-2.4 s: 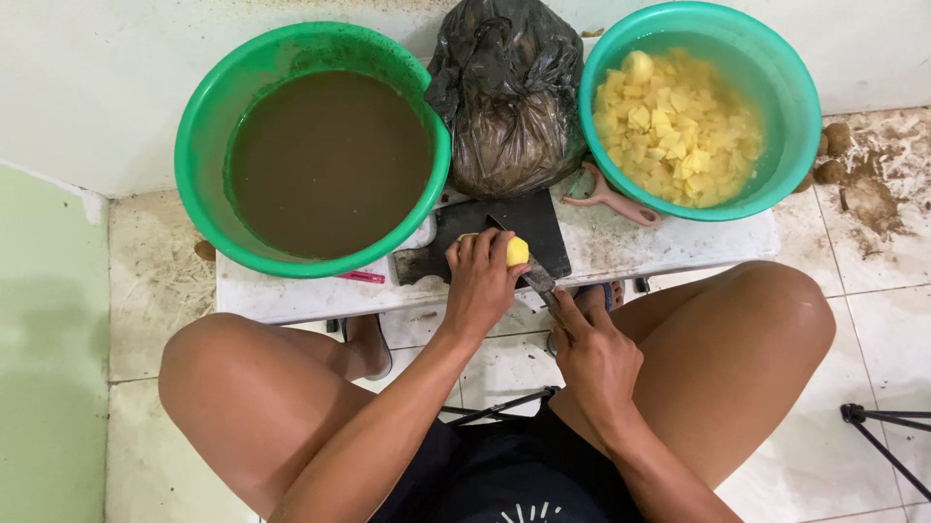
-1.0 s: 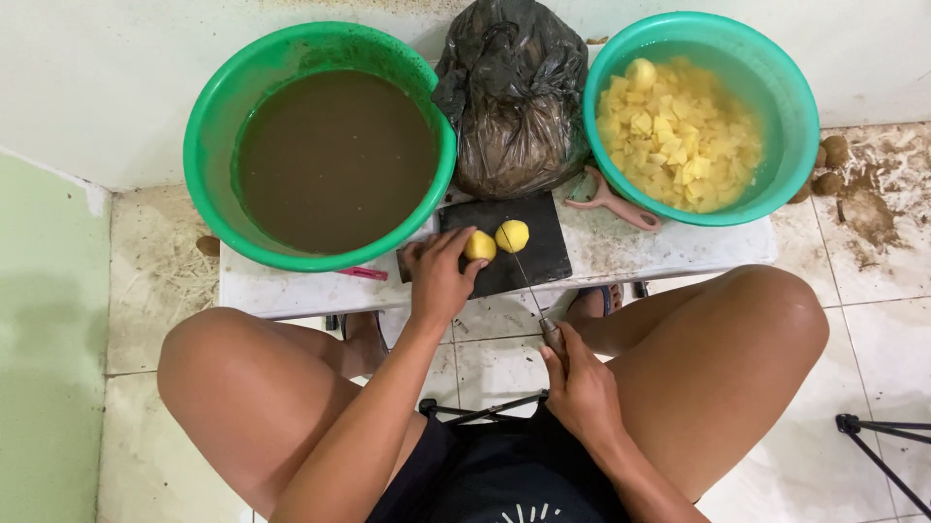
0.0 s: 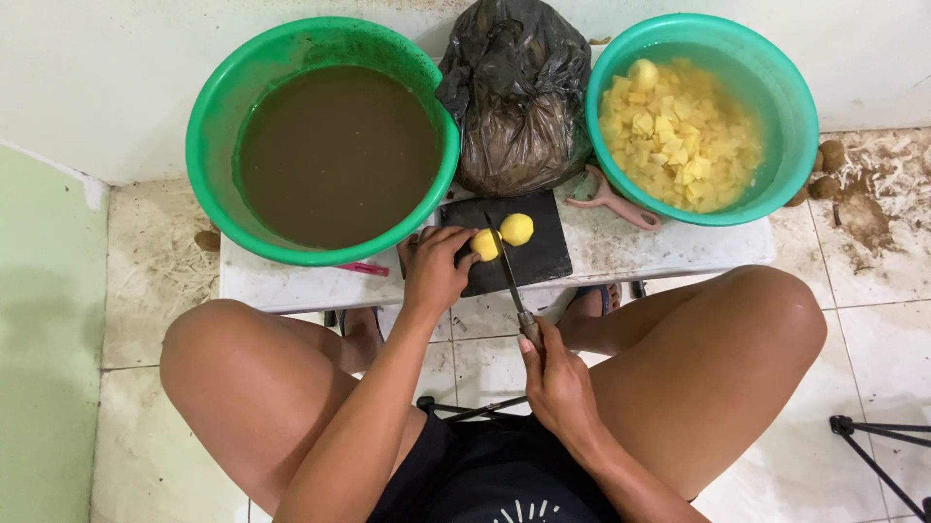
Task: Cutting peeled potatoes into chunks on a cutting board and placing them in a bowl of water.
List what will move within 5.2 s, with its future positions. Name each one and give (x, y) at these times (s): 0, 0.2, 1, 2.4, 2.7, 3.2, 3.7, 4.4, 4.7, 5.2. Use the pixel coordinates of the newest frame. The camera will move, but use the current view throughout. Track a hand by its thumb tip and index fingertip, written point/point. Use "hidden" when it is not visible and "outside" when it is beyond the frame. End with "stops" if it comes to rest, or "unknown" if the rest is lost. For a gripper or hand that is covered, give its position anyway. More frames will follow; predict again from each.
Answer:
kitchen knife: (514, 291) (508, 285) (509, 290) (503, 280) (504, 292) (511, 304) (534, 287) (524, 301) (521, 292) (511, 292)
left hand: (476, 256)/(477, 233) (489, 261)/(474, 229) (479, 255)/(478, 231) (479, 254)/(478, 231) (478, 257)/(478, 234) (477, 255)/(477, 233) (513, 263)/(481, 230) (491, 261)/(484, 232) (483, 256)/(482, 231) (483, 254)/(478, 235)
right hand: (525, 346)/(534, 319) (517, 341)/(526, 316) (517, 347)/(528, 322) (503, 327)/(519, 315) (510, 344)/(520, 338) (522, 350)/(529, 352) (544, 340)/(551, 323) (531, 348)/(540, 327) (531, 345)/(539, 326) (520, 348)/(532, 328)

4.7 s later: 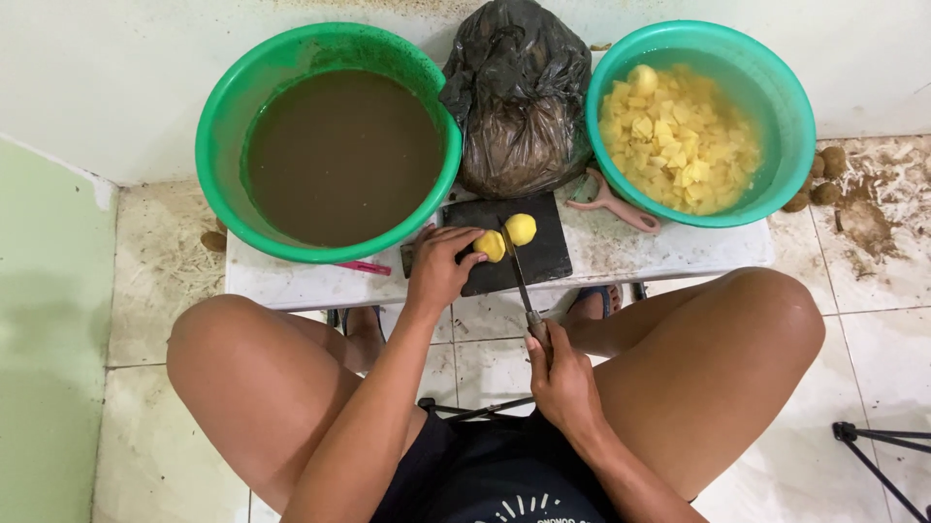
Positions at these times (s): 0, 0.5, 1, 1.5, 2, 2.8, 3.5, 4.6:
kitchen knife: (522, 291) (512, 290) (509, 288) (503, 275) (506, 281) (522, 302) (543, 295) (560, 304)
peeled potato half: (489, 245) (489, 245) (491, 244) (491, 244) (491, 243) (488, 246) (494, 244) (470, 221)
left hand: (485, 255)/(484, 231) (485, 254)/(480, 235) (485, 253)/(483, 237) (485, 252)/(484, 234) (486, 250)/(482, 231) (486, 255)/(482, 235) (509, 261)/(499, 227) (518, 259)/(518, 232)
right hand: (531, 343)/(540, 324) (521, 346)/(532, 326) (517, 339)/(526, 326) (507, 320)/(519, 310) (512, 327)/(524, 317) (533, 354)/(540, 341) (556, 347)/(555, 336) (568, 354)/(570, 341)

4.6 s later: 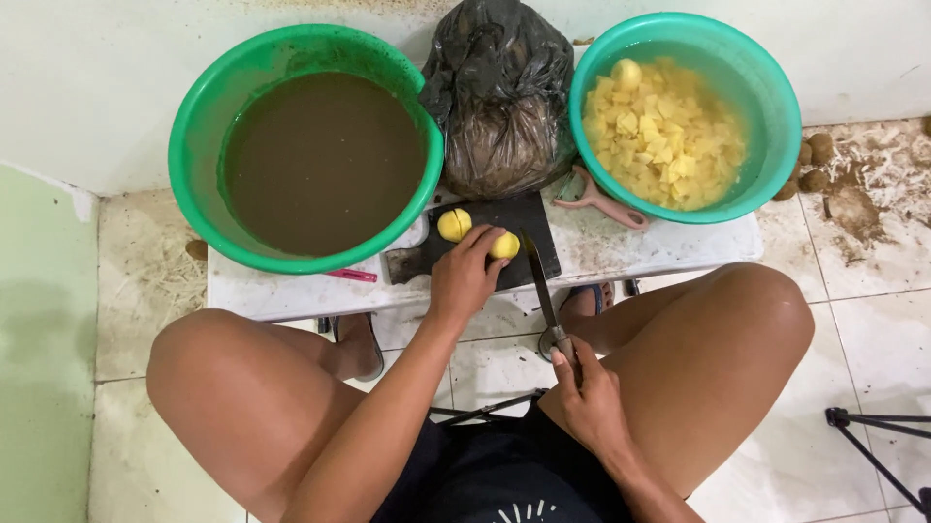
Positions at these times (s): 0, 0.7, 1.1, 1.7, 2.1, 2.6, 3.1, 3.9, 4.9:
kitchen knife: (547, 305) (520, 300) (516, 293) (509, 275) (513, 285) (519, 303) (549, 287) (545, 296) (533, 297)
left hand: (504, 261)/(503, 233) (491, 262)/(489, 237) (493, 260)/(489, 238) (492, 257)/(490, 234) (492, 260)/(490, 235) (492, 261)/(488, 236) (536, 263)/(486, 233) (512, 268)/(487, 231) (506, 256)/(496, 228)
right hand: (557, 357)/(559, 342) (528, 357)/(537, 336) (520, 348)/(535, 326) (507, 319)/(523, 306) (512, 328)/(526, 317) (525, 353)/(535, 335) (554, 340)/(557, 324) (549, 342)/(554, 329) (536, 343)/(548, 324)

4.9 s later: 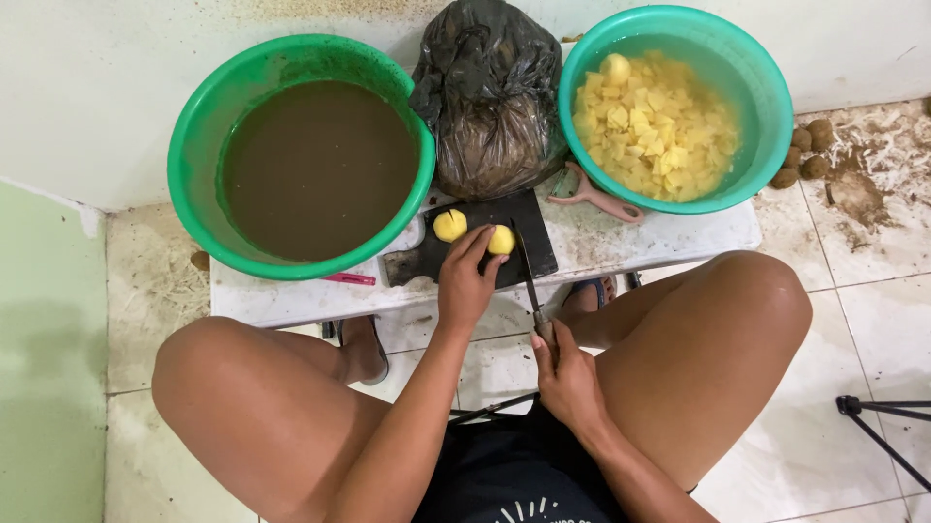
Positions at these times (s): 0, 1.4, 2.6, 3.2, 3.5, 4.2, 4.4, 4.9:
kitchen knife: (532, 293) (516, 286) (515, 278) (515, 280) (513, 280) (517, 276) (541, 270) (538, 271)
peeled potato half: (499, 240) (501, 239) (502, 242) (503, 242) (503, 242) (502, 243) (501, 243) (485, 225)
right hand: (536, 339)/(548, 320) (523, 339)/(533, 321) (525, 322)/(530, 314) (525, 322)/(530, 311) (525, 323)/(532, 310) (533, 320)/(520, 310) (553, 318)/(537, 304) (552, 318)/(532, 308)

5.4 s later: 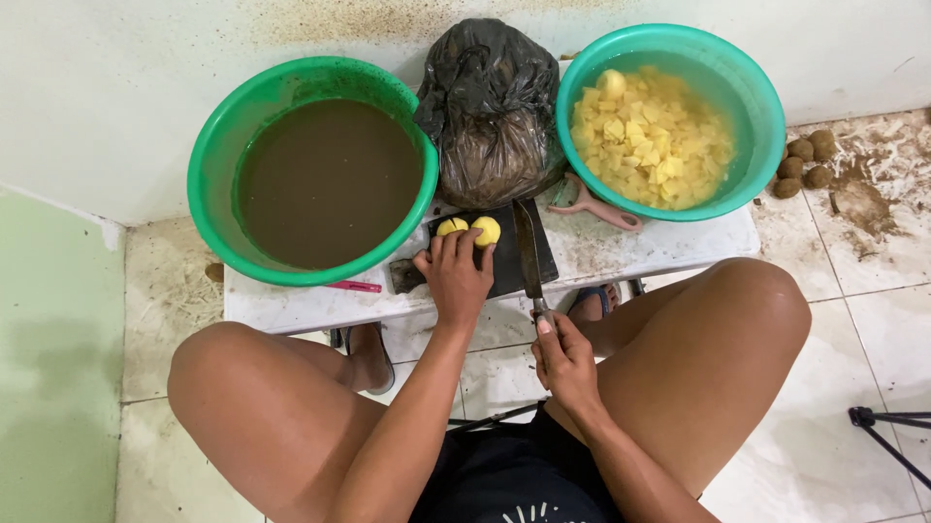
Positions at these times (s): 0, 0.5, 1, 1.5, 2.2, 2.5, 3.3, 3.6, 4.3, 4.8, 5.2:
kitchen knife: (532, 279) (529, 281) (526, 292) (524, 290) (525, 291) (526, 294) (513, 306) (518, 304) (517, 316) stops
left hand: (492, 244)/(478, 233) (473, 263)/(479, 250) (481, 271)/(470, 250) (502, 245)/(481, 219) (484, 238)/(476, 215) (472, 266)/(461, 250) (480, 274)/(479, 269) (481, 269)/(481, 267) stops
right hand: (546, 325)/(529, 314) (545, 328)/(530, 318) (539, 332)/(539, 325) (539, 328)/(537, 318) (541, 329)/(537, 318) (540, 332)/(537, 321) (525, 348)/(531, 335) (531, 351)/(537, 337) (530, 367)/(538, 347) stops

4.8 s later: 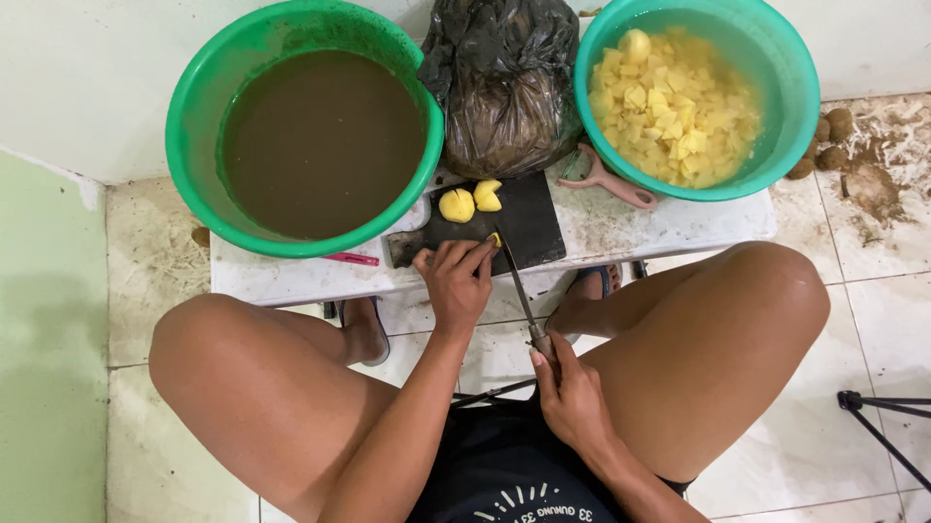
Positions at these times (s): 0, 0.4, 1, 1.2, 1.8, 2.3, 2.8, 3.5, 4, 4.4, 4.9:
right hand: (536, 357)/(543, 334) (535, 357)/(545, 334) (525, 337)/(531, 329) (528, 340)/(534, 327) (551, 362)/(552, 354) (543, 362)/(545, 352) (536, 355)/(540, 349) (526, 340)/(532, 332) (548, 362)/(548, 348) (549, 365)/(551, 348) (545, 367)/(550, 341)

